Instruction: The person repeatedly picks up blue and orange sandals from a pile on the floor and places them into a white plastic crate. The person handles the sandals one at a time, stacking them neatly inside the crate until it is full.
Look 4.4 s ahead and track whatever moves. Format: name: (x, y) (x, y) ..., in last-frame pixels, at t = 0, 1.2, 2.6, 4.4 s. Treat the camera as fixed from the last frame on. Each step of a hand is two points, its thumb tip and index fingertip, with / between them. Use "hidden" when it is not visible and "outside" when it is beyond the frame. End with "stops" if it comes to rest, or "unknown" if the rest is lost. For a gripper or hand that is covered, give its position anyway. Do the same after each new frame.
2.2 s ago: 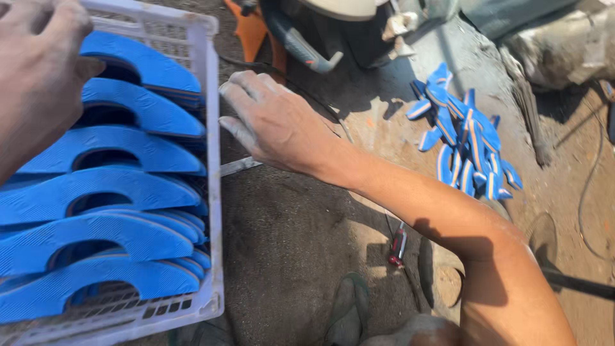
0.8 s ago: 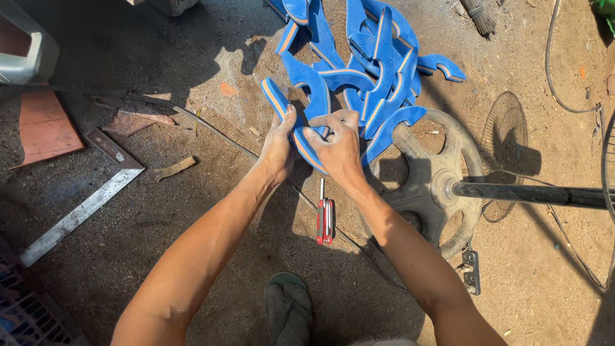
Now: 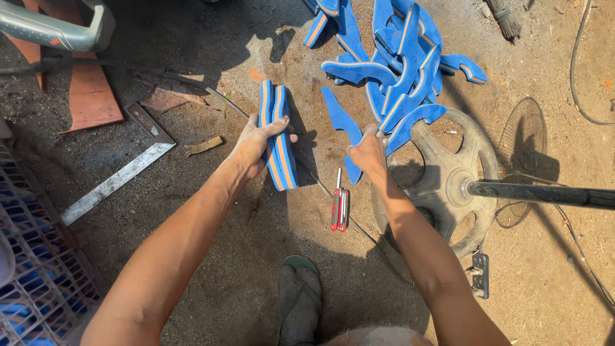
blue and orange foam sandal piece: (269, 135) outside outside hidden
left hand: (283, 120)/(275, 115) outside unknown
right hand: (347, 147)/(363, 128) outside outside (153, 176)/(154, 159)

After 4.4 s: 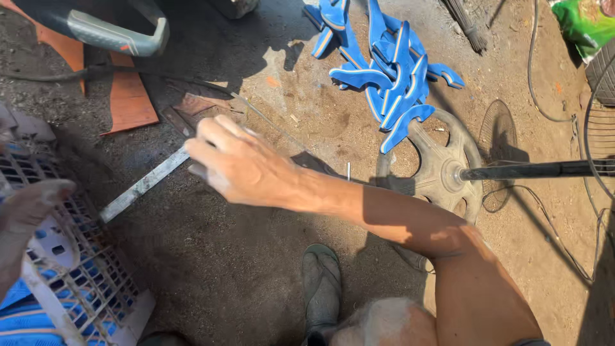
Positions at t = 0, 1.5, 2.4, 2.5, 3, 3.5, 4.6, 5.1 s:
blue and orange foam sandal piece: hidden (309, 112) (138, 119) outside outside outside outside outside
blue and orange foam sandal piece: hidden (336, 125) (162, 109) (23, 163) outside hidden hidden hidden
blue and orange foam sandal piece: (363, 77) (363, 77) (345, 21) (312, 1) outside outside outside outside
right hand: (208, 167)/(209, 152) (348, 123)/(329, 129) (362, 58)/(366, 53) (340, 33)/(336, 37) outside outside outside outside

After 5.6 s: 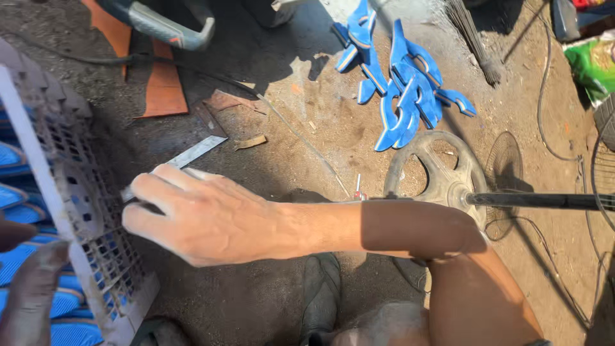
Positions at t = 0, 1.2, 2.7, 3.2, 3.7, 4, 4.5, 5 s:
blue and orange foam sandal piece: hidden (344, 123) (268, 115) (218, 144) outside outside outside outside
blue and orange foam sandal piece: hidden (407, 84) (286, 114) (242, 141) outside hidden hidden hidden
blue and orange foam sandal piece: hidden hidden (427, 79) (271, 127) outside outside outside outside
right hand: (162, 227)/(151, 213) (421, 88)/(428, 86) (457, 87)/(465, 76) (278, 51)/(270, 9) outside outside outside outside

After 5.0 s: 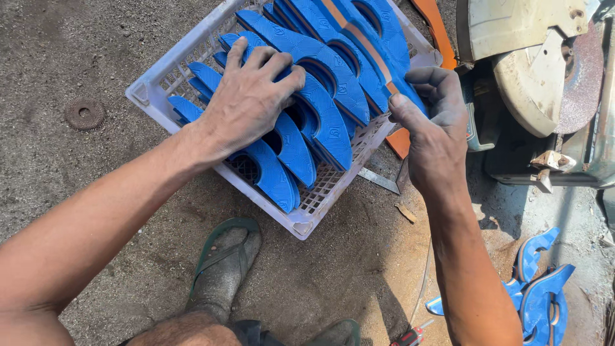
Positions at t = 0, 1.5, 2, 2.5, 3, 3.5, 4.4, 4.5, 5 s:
blue and orange foam sandal piece: (458, 303) (458, 303) (445, 288) (481, 268) (458, 263) (451, 193) (224, 124) (222, 120) (267, 195)
blue and orange foam sandal piece: hidden (519, 300) (519, 300) (516, 300) (480, 302) (485, 210) (245, 127) (272, 209) (233, 119)
blue and orange foam sandal piece: hidden hidden (498, 320) (515, 311) (488, 299) (528, 238) (264, 92) stops
left hand: (288, 94)/(303, 72) (398, 236)/(443, 201) (454, 309)/(456, 282) (475, 285)/(467, 265) (479, 281)/(457, 262) (479, 224)/(454, 187) (266, 156)/(238, 127) (265, 159)/(239, 133) (241, 162)/(256, 136)
right hand: (392, 98)/(409, 78) (412, 239)/(429, 227) (436, 301)/(440, 311) (483, 291)/(510, 296) (444, 310)/(469, 299) (502, 271)/(532, 265) (281, 157)/(272, 123) (280, 158)/(268, 127) (297, 183)/(302, 149)

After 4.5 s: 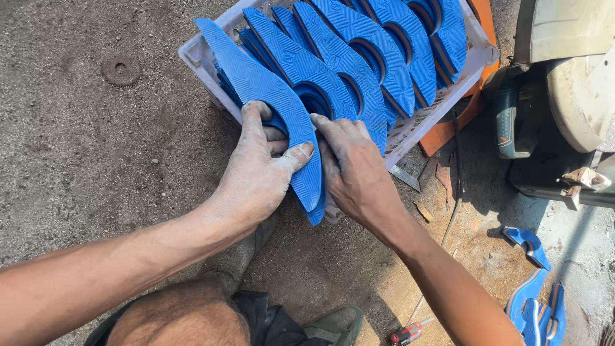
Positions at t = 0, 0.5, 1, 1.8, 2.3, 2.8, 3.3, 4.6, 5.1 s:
blue and orange foam sandal piece: (269, 96) (308, 182) (297, 151) (271, 143) (292, 135) (295, 128) (295, 128) hidden hidden
blue and orange foam sandal piece: (311, 197) (283, 96) (399, 61) (412, 76) (431, 75) (301, 96) (333, 76) hidden hidden
blue and orange foam sandal piece: (529, 244) (529, 244) (529, 244) (529, 244) (529, 244) (529, 244) (529, 244) (529, 244) (524, 260)
left hand: (306, 143)/(282, 112) (282, 143)/(300, 117) (311, 135)/(328, 129) (279, 151)/(307, 134) (288, 133)/(303, 124) (272, 82)/(279, 23) (284, 96)/(282, 50) (495, 248)/(500, 249) (510, 255)/(520, 241)
right hand: (322, 144)/(314, 110) (335, 172)/(343, 137) (434, 154)/(428, 128) (442, 159)/(434, 135) (450, 165)/(441, 137) (333, 172)/(349, 145) (335, 166)/(365, 127) (494, 315)/(515, 318) (498, 314)/(512, 317)

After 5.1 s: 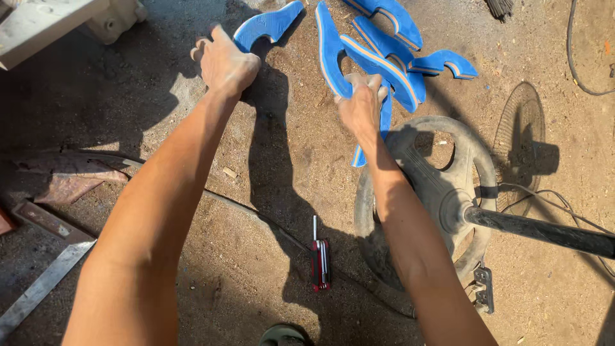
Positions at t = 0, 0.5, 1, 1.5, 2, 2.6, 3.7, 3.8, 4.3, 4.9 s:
blue and orange foam sandal piece: (267, 25) (260, 99) (84, 288) hidden hidden hidden outside outside hidden hidden
blue and orange foam sandal piece: (331, 53) (279, 101) (113, 311) hidden hidden hidden hidden hidden hidden hidden
blue and orange foam sandal piece: (382, 69) (371, 62) (294, 91) hidden outside outside outside outside hidden hidden
blue and orange foam sandal piece: (381, 120) (381, 120) (381, 120) (381, 120) (381, 120) (381, 120) (381, 120) (381, 120) (381, 120) (310, 149)
left hand: (246, 58)/(227, 31) (286, 122)/(277, 97) outside/(91, 338) unknown
right hand: (333, 97)/(341, 77) (379, 92)/(391, 72) (330, 135)/(333, 117) unknown

